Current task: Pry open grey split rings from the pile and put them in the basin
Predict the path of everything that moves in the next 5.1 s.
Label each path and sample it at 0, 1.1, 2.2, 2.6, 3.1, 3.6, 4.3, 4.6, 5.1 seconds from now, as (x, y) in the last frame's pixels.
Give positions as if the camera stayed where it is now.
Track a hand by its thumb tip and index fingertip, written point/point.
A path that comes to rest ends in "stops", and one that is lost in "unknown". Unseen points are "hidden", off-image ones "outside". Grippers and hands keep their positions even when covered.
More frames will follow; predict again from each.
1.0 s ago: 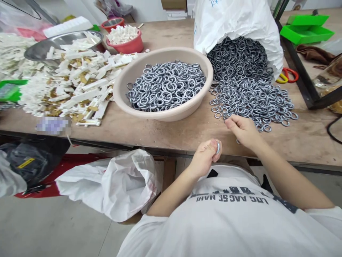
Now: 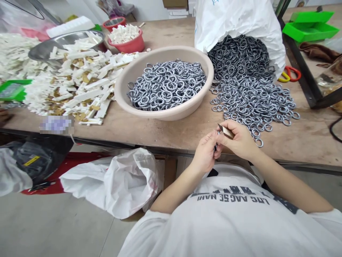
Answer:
small blade tool with white handle: (225, 131) (217, 106) (218, 135) (224, 112) (223, 115) (223, 128) (219, 132) (225, 109) (227, 120)
bunch of grey rings: (216, 145) (209, 141) (213, 138) (213, 143) (204, 141) (214, 145) (214, 141) (207, 144) (212, 142)
grey split ring: hidden hidden hidden (217, 108) (216, 126) hidden hidden hidden hidden
left hand: (217, 129)/(217, 140) (209, 132)/(213, 140) (211, 125)/(213, 138) (214, 132)/(216, 145) (203, 127)/(211, 131) (214, 126)/(215, 139) (214, 130)/(215, 142) (209, 131)/(208, 141) (214, 125)/(216, 132)
right hand: (216, 135)/(217, 130) (213, 110)/(220, 108) (215, 139)/(224, 144) (219, 113)/(227, 117) (215, 117)/(218, 125) (215, 133)/(216, 130) (219, 130)/(229, 137) (221, 113)/(228, 110) (218, 123)/(227, 131)

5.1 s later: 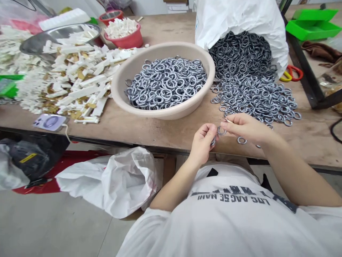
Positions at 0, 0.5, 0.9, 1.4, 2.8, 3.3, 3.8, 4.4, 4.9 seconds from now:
small blade tool with white handle: (228, 121) (222, 124) (220, 136) (225, 109) (220, 137) (226, 111) (219, 101) (220, 132) (219, 133)
bunch of grey rings: (213, 142) (215, 140) (215, 141) (212, 145) (215, 146) (214, 150) (198, 141) (213, 141) (215, 145)
grey split ring: (221, 131) (217, 132) (217, 132) (215, 137) hidden hidden hidden hidden hidden
left hand: (215, 126)/(216, 132) (216, 126)/(217, 138) (217, 126)/(217, 137) (216, 133)/(214, 144) (214, 127)/(214, 140) (215, 134)/(214, 147) (199, 125)/(200, 133) (212, 126)/(214, 138) (216, 130)/(217, 141)
right hand: (219, 123)/(228, 131) (219, 130)/(223, 135) (220, 139)/(226, 144) (223, 111)/(229, 116) (218, 143)/(228, 144) (222, 111)/(229, 119) (215, 105)/(218, 106) (218, 135)/(225, 138) (218, 135)/(227, 141)

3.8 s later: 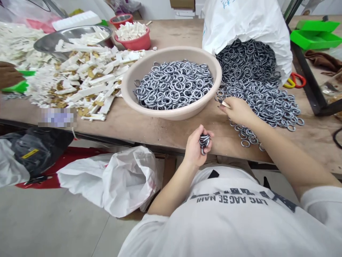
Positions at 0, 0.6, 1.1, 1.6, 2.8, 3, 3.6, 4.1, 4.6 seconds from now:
small blade tool with white handle: (225, 104) (226, 133) (224, 135) (221, 99) (238, 130) (232, 137) (251, 134) (250, 137) (245, 146)
bunch of grey rings: (204, 141) (218, 142) (221, 146) (184, 70) hidden hidden hidden hidden hidden
bunch of grey rings: hidden hidden hidden hidden (227, 136) (225, 136) (226, 140) (238, 145) (236, 141)
left hand: (206, 126)/(206, 134) (219, 128)/(220, 140) (222, 132)/(223, 143) (192, 68)/(180, 74) (227, 130)/(226, 142) (224, 128)/(223, 142) (228, 136)/(230, 142) (239, 138)/(239, 147) (237, 136)/(233, 148)
right hand: (221, 108)/(224, 109) (224, 136)/(230, 140) (224, 136)/(232, 143) (219, 103)/(223, 98) (232, 133)/(230, 131) (232, 139)/(235, 143) (243, 137)/(248, 138) (242, 137)/(241, 143) (242, 149)/(248, 150)

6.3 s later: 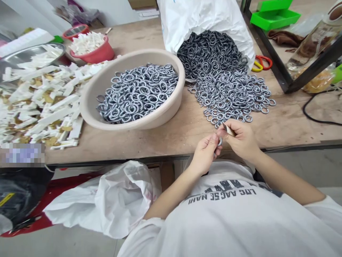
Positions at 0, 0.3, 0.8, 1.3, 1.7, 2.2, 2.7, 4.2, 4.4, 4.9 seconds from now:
small blade tool with white handle: (228, 130) (223, 129) (215, 141) (219, 123) (225, 123) (216, 132) (212, 136) (215, 131) (215, 134) (207, 138)
bunch of grey rings: (219, 143) (216, 141) (213, 138) (199, 142) (208, 142) (208, 139) (207, 137) (204, 145) (203, 145) (201, 141)
left hand: (217, 133)/(217, 145) (213, 131)/(214, 145) (211, 129)/(211, 142) (200, 131)/(204, 132) (206, 125)/(215, 131) (207, 126)/(209, 138) (206, 128)/(208, 139) (201, 130)/(209, 140) (201, 132)/(206, 141) (198, 130)/(202, 141)
right hand: (217, 135)/(219, 134) (216, 137)/(216, 133) (213, 145)/(220, 147) (217, 127)/(223, 123) (215, 125)/(216, 126) (209, 137)/(209, 127) (210, 142)/(219, 142) (205, 132)/(204, 134) (204, 137)/(202, 135) (207, 141)/(212, 142)

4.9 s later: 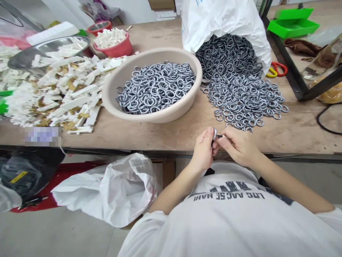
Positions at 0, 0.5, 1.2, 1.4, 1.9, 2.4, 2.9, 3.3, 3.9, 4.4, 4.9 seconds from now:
small blade tool with white handle: (220, 136) (227, 121) (223, 128) (221, 128) (225, 130) (217, 143) (226, 117) (229, 132) (230, 134) (226, 136) (227, 116)
bunch of grey rings: (214, 138) (223, 146) (212, 143) (212, 144) (214, 143) (214, 143) (207, 141) (216, 140) (217, 142) (221, 140) (214, 142)
left hand: (213, 126)/(214, 139) (218, 134)/(219, 146) (211, 126)/(218, 137) (212, 127)/(217, 139) (211, 129)/(215, 143) (212, 130)/(214, 144) (207, 128)/(212, 133) (214, 125)/(219, 133) (218, 131)/(220, 141) (222, 129)/(221, 140) (218, 130)/(218, 138)
right hand: (220, 138)/(224, 141) (225, 121)/(230, 127) (215, 129)/(216, 134) (214, 131)/(214, 135) (218, 136)/(219, 136) (218, 143)/(225, 147) (225, 119)/(231, 117) (221, 133)/(220, 132) (218, 137)/(220, 138) (225, 139)/(232, 144) (226, 119)/(231, 117)

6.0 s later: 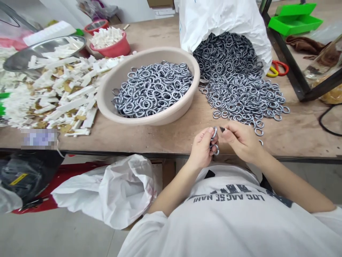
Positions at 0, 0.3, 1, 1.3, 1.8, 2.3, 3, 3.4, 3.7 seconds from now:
small blade tool with white handle: (223, 130) (220, 138) (241, 130) (265, 130) (306, 135) (300, 115) (307, 117) (310, 118) (284, 123)
bunch of grey rings: (214, 142) (217, 146) (140, 59) hidden hidden hidden hidden hidden hidden
grey split ring: hidden hidden hidden hidden (226, 116) (222, 116) (219, 116) (220, 119) (234, 129)
left hand: (215, 128)/(213, 138) (217, 131)/(217, 139) (139, 57)/(144, 54) (155, 68)/(154, 62) (193, 137)/(199, 132) (223, 121)/(226, 111) (217, 118)/(216, 117) (219, 117)/(216, 115) (235, 133)/(225, 116)
right hand: (221, 131)/(224, 137) (220, 143)/(228, 149) (240, 132)/(239, 136) (263, 134)/(264, 136) (304, 137)/(295, 136) (299, 115)/(290, 111) unknown

